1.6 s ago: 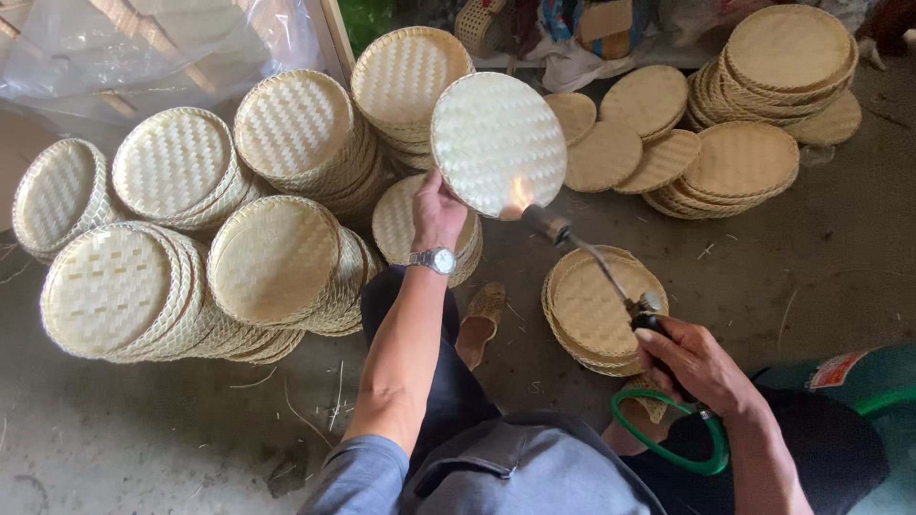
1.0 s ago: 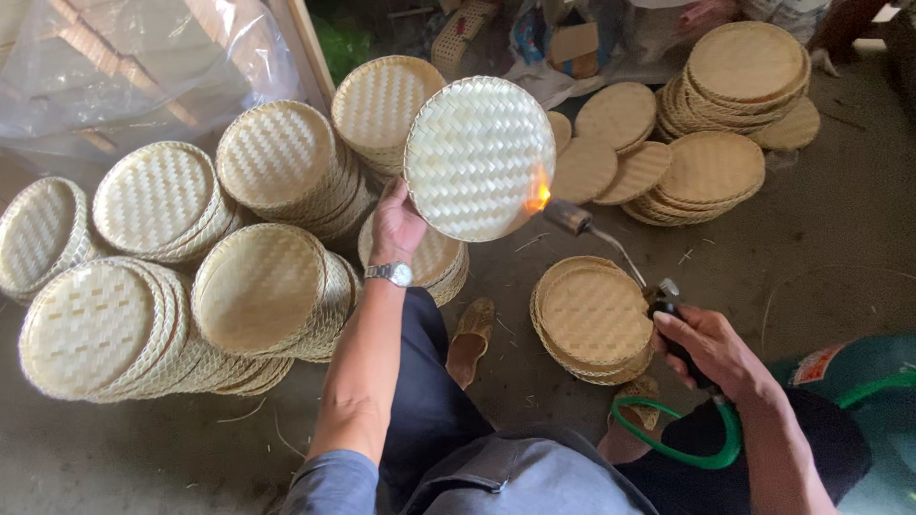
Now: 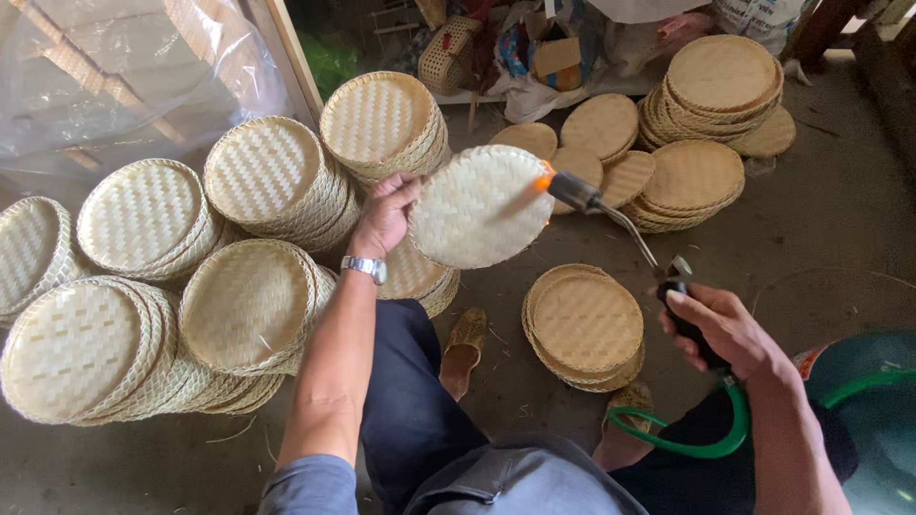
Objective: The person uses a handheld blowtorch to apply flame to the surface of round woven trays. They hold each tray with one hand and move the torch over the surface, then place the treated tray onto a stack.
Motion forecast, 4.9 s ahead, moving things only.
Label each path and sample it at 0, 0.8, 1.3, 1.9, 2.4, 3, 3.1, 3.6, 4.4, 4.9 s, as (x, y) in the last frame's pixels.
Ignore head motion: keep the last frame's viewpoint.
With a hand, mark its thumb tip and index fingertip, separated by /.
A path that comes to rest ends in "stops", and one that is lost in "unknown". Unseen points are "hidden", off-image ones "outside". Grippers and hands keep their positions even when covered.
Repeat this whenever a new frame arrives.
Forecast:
blowtorch with green hose: (667, 282) (655, 298) (669, 302) (666, 299) (672, 290) (685, 259) (684, 255) (688, 244) (684, 250) (657, 280)
round woven bamboo tray: (481, 206) (482, 188) (423, 239) (403, 245) (403, 247) (395, 250) stops
round woven bamboo tray: (585, 319) (585, 319) (585, 319) (585, 319) (585, 319) (585, 319) (585, 319) (573, 324) (540, 252) (462, 151)
left hand: (419, 185)/(419, 182) (438, 183)/(445, 174) (419, 260)/(427, 253) (418, 296)/(423, 290) (413, 296)/(420, 291) (507, 246)/(505, 229) (532, 273)/(526, 261) (563, 350)/(565, 362) (514, 295)/(511, 291) (427, 211)/(424, 207)
right hand: (673, 295)/(663, 312) (654, 320)/(659, 347) (672, 319)/(670, 342) (669, 313)/(669, 332) (674, 305)/(670, 312) (678, 274)/(678, 296) (676, 272)/(677, 292) (675, 262)/(676, 280) (675, 268)/(677, 290) (647, 304)/(650, 325)

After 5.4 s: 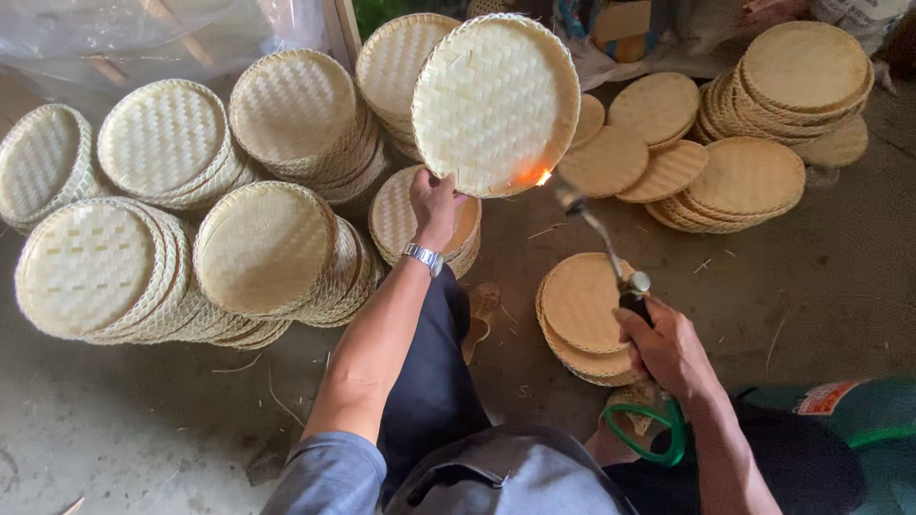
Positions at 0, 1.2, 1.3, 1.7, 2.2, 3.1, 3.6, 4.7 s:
blowtorch with green hose: (627, 289) (678, 216) (669, 225) (678, 217) (685, 208) (670, 199) (611, 216) (655, 224)
round woven bamboo tray: (495, 106) (502, 117) (504, 117) (511, 131) (518, 141) (523, 157) (533, 167) (540, 175)
left hand: (453, 173)/(448, 171) (456, 172)/(453, 170) (456, 172)/(453, 169) (459, 173)/(452, 175) (458, 176)/(449, 178) (463, 180)/(453, 180) (477, 180)/(466, 183) (486, 185)/(475, 186)
right hand: (622, 311)/(628, 336) (665, 237)/(670, 268) (661, 245)/(667, 275) (671, 229)/(678, 260) (685, 223)/(681, 245) (662, 217)/(666, 248) (616, 237)/(623, 265) (640, 241)/(643, 267)

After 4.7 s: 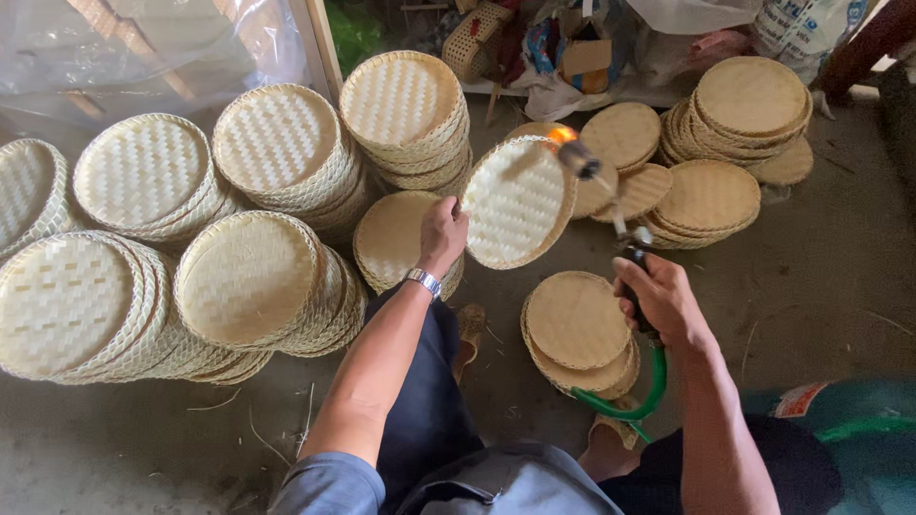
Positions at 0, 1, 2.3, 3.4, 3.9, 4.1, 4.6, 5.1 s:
blowtorch with green hose: (630, 245) (666, 310) (679, 266) (610, 304) (649, 306) (656, 321) (624, 307) (644, 317)
round woven bamboo tray: (518, 202) (518, 172) (580, 296) (525, 243) (519, 238) (523, 231) (539, 206) (515, 179)
left hand: (467, 213)/(456, 214) (464, 213)/(464, 212) (566, 240)/(569, 200) (485, 226)/(479, 219) (473, 226)/(465, 226) (471, 221)/(464, 226) (482, 216)/(479, 220) (456, 200)/(455, 201)
right hand: (617, 261)/(621, 286) (653, 323)/(649, 344) (652, 300)/(666, 301) (610, 325)/(615, 350) (641, 322)/(641, 349) (649, 334)/(650, 363) (615, 328)/(623, 355) (640, 333)/(647, 362)

